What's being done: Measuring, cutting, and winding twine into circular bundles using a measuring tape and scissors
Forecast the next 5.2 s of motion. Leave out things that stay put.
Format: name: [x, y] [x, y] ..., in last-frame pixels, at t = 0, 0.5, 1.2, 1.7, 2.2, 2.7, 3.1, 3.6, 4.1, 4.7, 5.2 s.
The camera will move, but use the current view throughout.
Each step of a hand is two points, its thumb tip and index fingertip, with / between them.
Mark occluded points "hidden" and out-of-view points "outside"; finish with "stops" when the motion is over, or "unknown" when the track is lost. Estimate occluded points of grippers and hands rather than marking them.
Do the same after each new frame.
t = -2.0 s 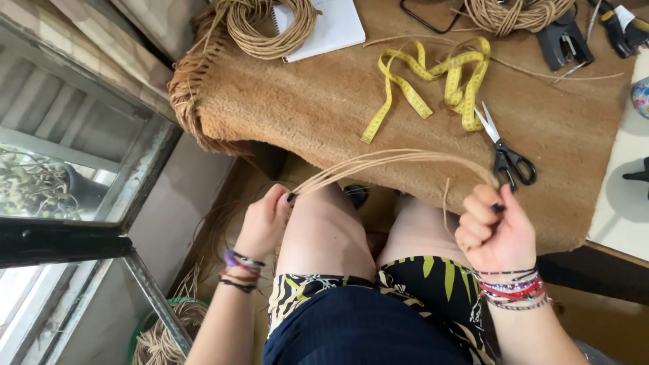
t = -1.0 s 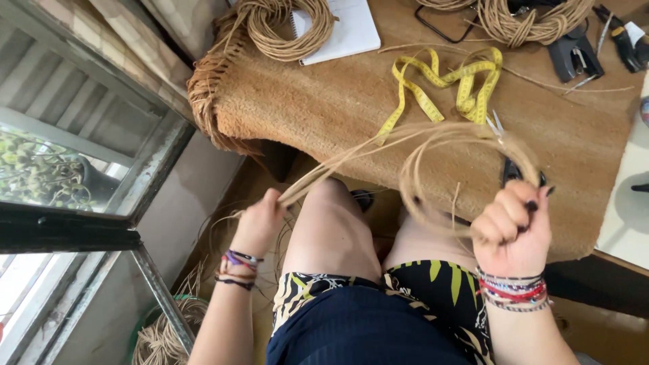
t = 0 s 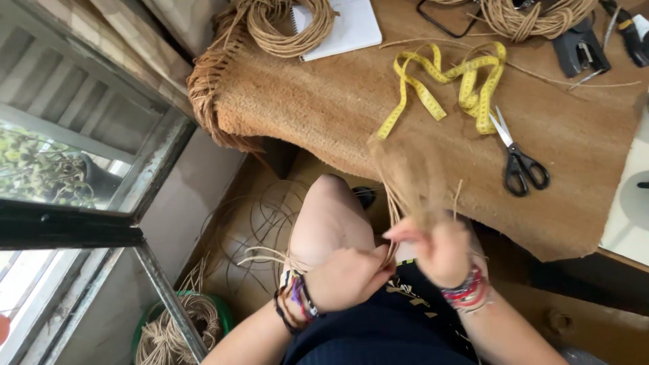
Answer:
tan twine bundle: [411, 188] [426, 214] [406, 227] [378, 247] [482, 164] [387, 257] [396, 247] [383, 253] [439, 171] [471, 158] [462, 180]
left hand: [390, 275]/[381, 265] [308, 192]/[307, 202] [323, 195]/[319, 203] [345, 236]/[339, 231] [349, 245]/[355, 243] [378, 291]/[402, 214] [358, 234]/[375, 223] [366, 230]/[377, 214] [380, 278]/[384, 269] [386, 275]/[385, 268] [340, 211]/[344, 217]
right hand: [413, 229]/[395, 233] [502, 217]/[484, 233] [491, 250]/[453, 256] [398, 268]/[402, 270] [494, 196]/[489, 201] [420, 311]/[408, 293] [428, 293]/[430, 283] [407, 267]/[411, 275] [411, 215]/[400, 220] [433, 204]/[421, 214] [522, 214]/[505, 214]

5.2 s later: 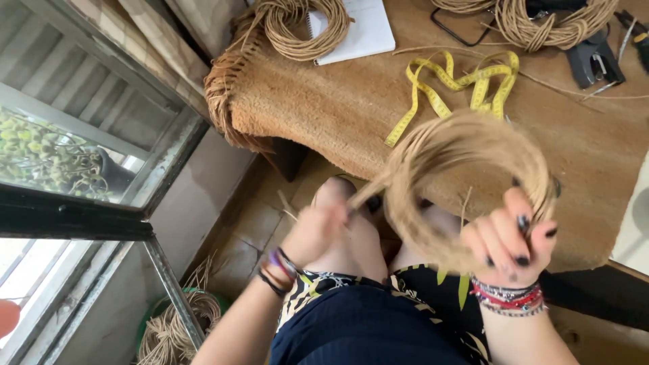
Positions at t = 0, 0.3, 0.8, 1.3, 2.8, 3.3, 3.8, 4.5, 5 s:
tan twine bundle: [469, 188] [423, 197] [469, 173] [397, 246] [397, 231] [390, 228] [389, 257] [399, 230] [402, 240]
left hand: [347, 214]/[351, 220] [384, 275]/[389, 264] [374, 251]/[373, 247] [393, 255]/[375, 243] [404, 240]/[401, 220] [359, 241]/[350, 243] [395, 225]/[387, 240] [417, 234]/[418, 227] [367, 239]/[359, 246]
right hand: [528, 222]/[510, 222] [408, 236]/[406, 235] [467, 206]/[471, 209] [410, 248]/[387, 248] [421, 233]/[420, 206] [405, 250]/[405, 218] [408, 278]/[398, 226] [429, 229]/[433, 202] [417, 248]/[407, 210]

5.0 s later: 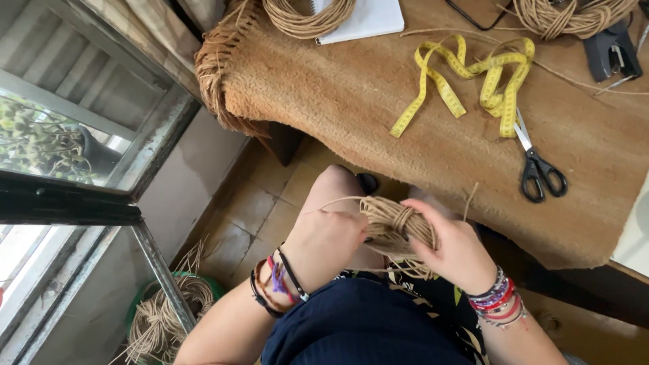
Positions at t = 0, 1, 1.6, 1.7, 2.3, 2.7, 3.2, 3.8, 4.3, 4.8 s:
tan twine bundle: [399, 231] [407, 204] [403, 209] [403, 211] [391, 252] [405, 229] [392, 216] [395, 207] [390, 220] [369, 238]
left hand: [363, 230]/[354, 237] [352, 211]/[364, 223] [321, 225]/[320, 241] [318, 224]/[311, 237] [406, 205]/[409, 217] [364, 155]/[381, 154] [409, 218]/[409, 211] [396, 208]/[402, 220] [396, 216]/[389, 225] [400, 220]/[402, 220]
right hand: [414, 240]/[405, 200] [421, 214]/[430, 182] [420, 243]/[403, 210] [417, 244]/[398, 210] [414, 264]/[420, 202] [446, 223]/[445, 189] [420, 216]/[425, 187] [418, 220]/[437, 178] [421, 231]/[440, 177] [389, 254]/[424, 185]

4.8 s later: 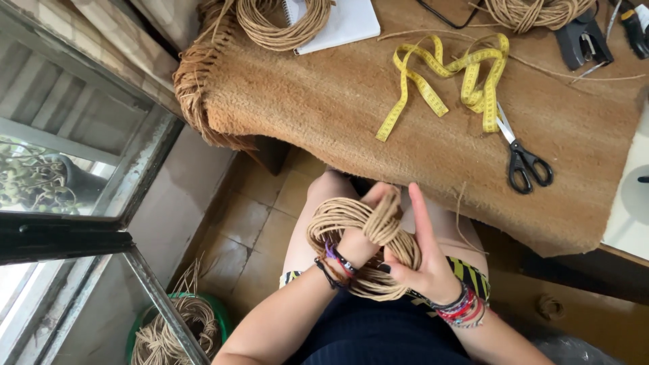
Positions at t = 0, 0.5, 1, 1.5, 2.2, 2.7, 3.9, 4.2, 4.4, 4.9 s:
tan twine bundle: [365, 245] [359, 240] [380, 215] [377, 214] [379, 214] [380, 217] [384, 209] [401, 180] stops
left hand: [394, 223]/[397, 223] [389, 221]/[387, 227] [387, 220]/[386, 222] [381, 224]/[386, 219] [374, 224]/[394, 202] [399, 232]/[398, 206] [409, 194]/[408, 196] [434, 159]/[431, 161] [435, 161]/[431, 162] [427, 167]/[424, 169]
right hand: [386, 262]/[415, 189] [378, 261]/[379, 251] [404, 224]/[407, 204] [404, 223]/[401, 179] [408, 222]/[415, 180] [407, 229]/[413, 184] [414, 209]/[424, 175] [444, 163]/[449, 148] [446, 160]/[448, 153] [450, 155]/[449, 153]

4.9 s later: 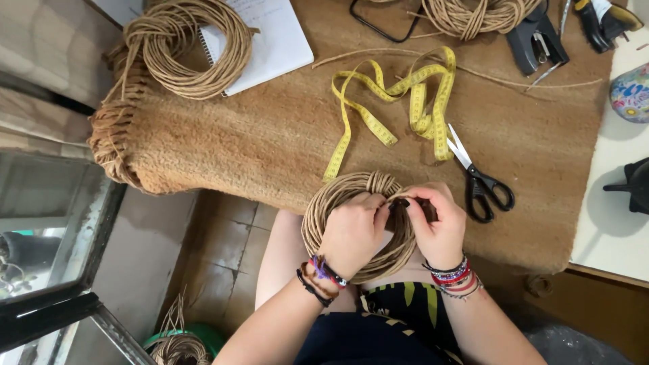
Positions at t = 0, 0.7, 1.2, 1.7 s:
right hand: [408, 196]/[407, 194] [405, 192]/[399, 187] [403, 195]/[397, 188] [397, 203]/[390, 196]

